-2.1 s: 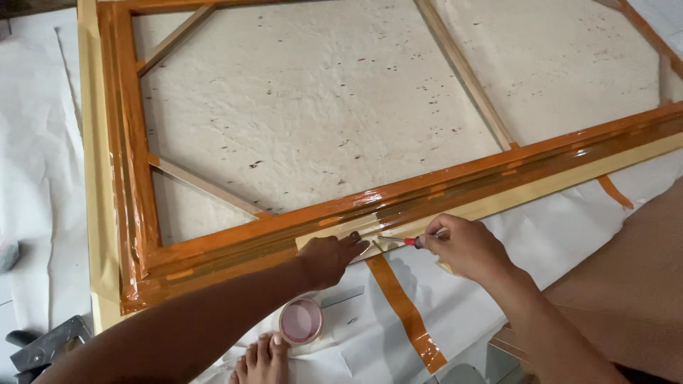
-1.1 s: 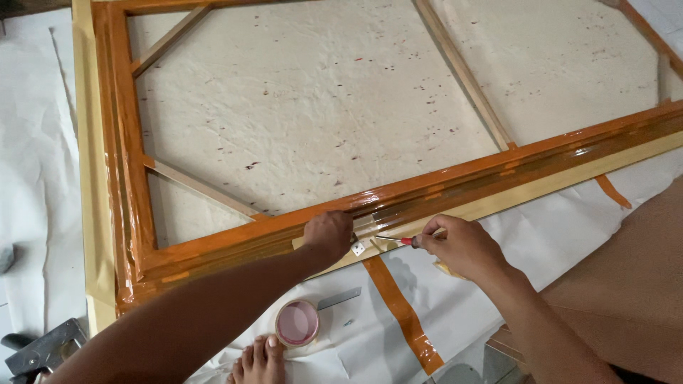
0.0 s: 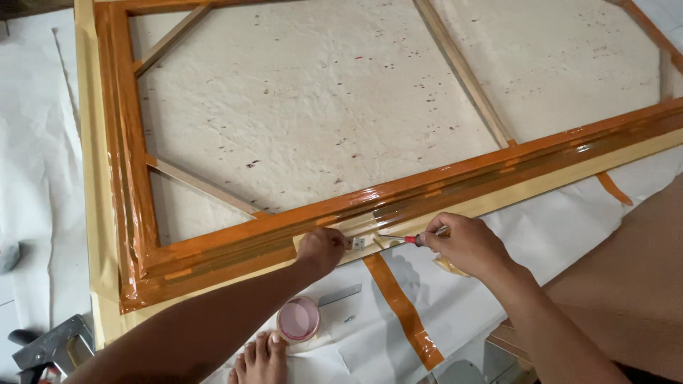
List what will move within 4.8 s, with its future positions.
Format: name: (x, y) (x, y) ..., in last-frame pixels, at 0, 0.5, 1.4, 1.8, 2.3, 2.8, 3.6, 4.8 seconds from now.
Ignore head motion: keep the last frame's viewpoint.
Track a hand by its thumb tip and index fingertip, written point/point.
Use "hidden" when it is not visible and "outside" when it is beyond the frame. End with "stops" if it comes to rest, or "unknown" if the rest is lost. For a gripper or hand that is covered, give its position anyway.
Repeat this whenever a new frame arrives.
screwdriver with red and grey handle: (411, 240) (408, 239) (401, 242) (400, 244) (401, 245) (400, 243) (401, 228) (387, 229)
left hand: (342, 246)/(347, 247) (346, 236)/(346, 237) (346, 237)/(345, 231) (349, 231)/(349, 233) (348, 231)/(347, 235) (343, 230)/(343, 226) (353, 250)/(356, 247) (361, 247)/(365, 244)
right hand: (425, 241)/(427, 238) (422, 240)/(424, 237) (416, 241)/(417, 237) (412, 244)/(414, 240) (414, 242)/(415, 239) (414, 242)/(416, 238) (421, 233)/(413, 215) (403, 229)/(385, 210)

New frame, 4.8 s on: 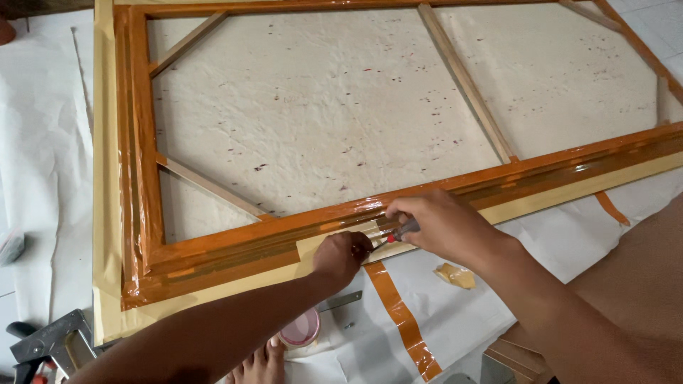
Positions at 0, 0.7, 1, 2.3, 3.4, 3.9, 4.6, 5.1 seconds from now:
screwdriver with red and grey handle: (393, 237) (398, 236) (412, 241) (395, 241) (384, 242) (380, 243) (366, 243) (371, 242)
left hand: (365, 255)/(369, 252) (359, 253)/(363, 248) (361, 256)/(363, 257) (364, 253)/(370, 250) (356, 251)/(364, 253) (357, 253)/(365, 253) (352, 239)/(348, 234) (354, 233)/(349, 234)
right hand: (409, 238)/(392, 218) (415, 240)/(404, 223) (427, 246)/(420, 227) (414, 244)/(397, 226) (407, 243)/(390, 235) (399, 240)/(379, 235) (377, 233)/(367, 235) (385, 237)/(380, 237)

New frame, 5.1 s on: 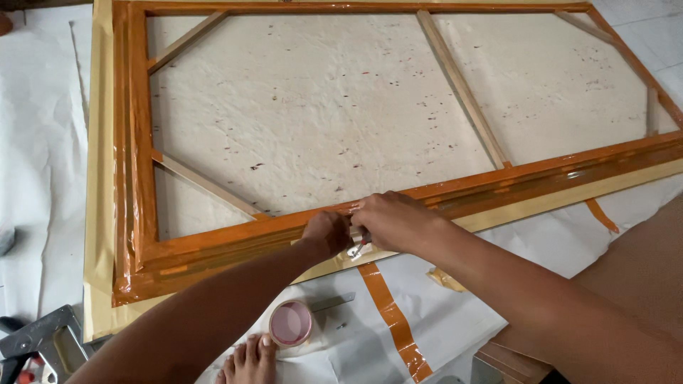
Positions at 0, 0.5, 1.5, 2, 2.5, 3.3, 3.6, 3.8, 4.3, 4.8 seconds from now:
screwdriver with red and grey handle: (363, 242) (359, 242) (375, 246) (371, 258) (388, 244) (376, 250) (375, 250) (367, 252) (371, 253) (373, 252)
right hand: (377, 238)/(372, 238) (367, 236)/(363, 237) (382, 235)/(386, 226) (377, 257)/(386, 265) (404, 245)/(396, 240) (391, 250)/(382, 245) (388, 252)/(383, 249) (376, 255)/(383, 258) (389, 252)/(386, 256) (405, 250)/(389, 253)

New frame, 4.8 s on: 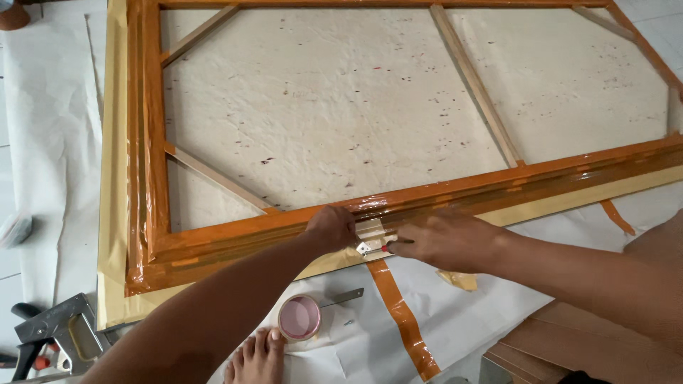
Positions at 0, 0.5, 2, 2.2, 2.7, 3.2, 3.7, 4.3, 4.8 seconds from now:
right hand: (418, 246)/(401, 248) (419, 229)/(406, 230) (398, 252)/(399, 244) (408, 268)/(387, 250) (399, 244)/(405, 226) (399, 245)/(401, 233) (394, 248)/(380, 237) (400, 256)/(388, 251) (411, 244)/(395, 248)

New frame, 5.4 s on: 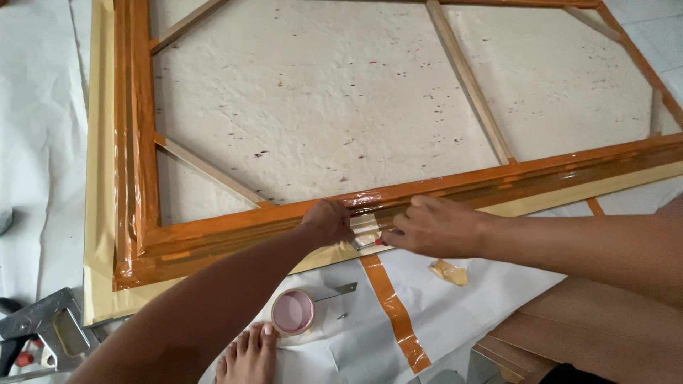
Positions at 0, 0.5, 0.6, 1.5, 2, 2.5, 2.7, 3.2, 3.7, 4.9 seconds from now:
right hand: (413, 232)/(390, 232) (386, 240)/(408, 252) (399, 250)/(387, 239) (413, 256)/(390, 259) (397, 262)/(386, 237) (387, 245)/(377, 220) (375, 230)/(384, 219) (390, 243)/(369, 249) (407, 256)/(385, 245) (394, 260)/(377, 230)

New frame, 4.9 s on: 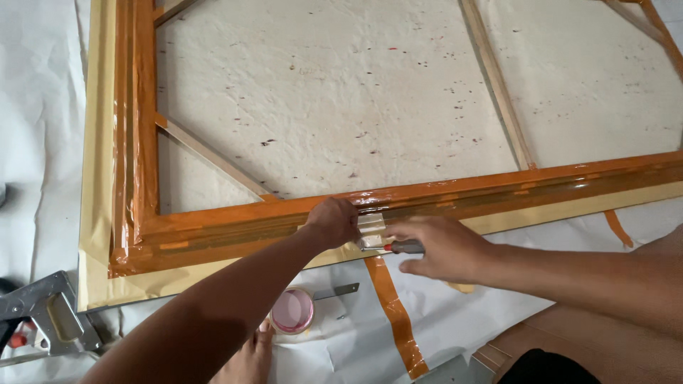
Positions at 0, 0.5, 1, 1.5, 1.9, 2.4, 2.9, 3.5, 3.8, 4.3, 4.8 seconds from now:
screwdriver with red and grey handle: (390, 247) (390, 249) (383, 254) (393, 248) (384, 251) (396, 254) (378, 250) (381, 253) (386, 249) (375, 255) (389, 245)
right hand: (403, 268)/(386, 233) (403, 249)/(396, 232) (413, 263)/(392, 268) (393, 238)/(408, 227) (411, 258)/(393, 264) (409, 271)/(402, 247) (400, 252)/(382, 254) (410, 259)/(379, 264) (395, 248)/(386, 225) (402, 266)/(378, 269) (390, 232)/(397, 224)

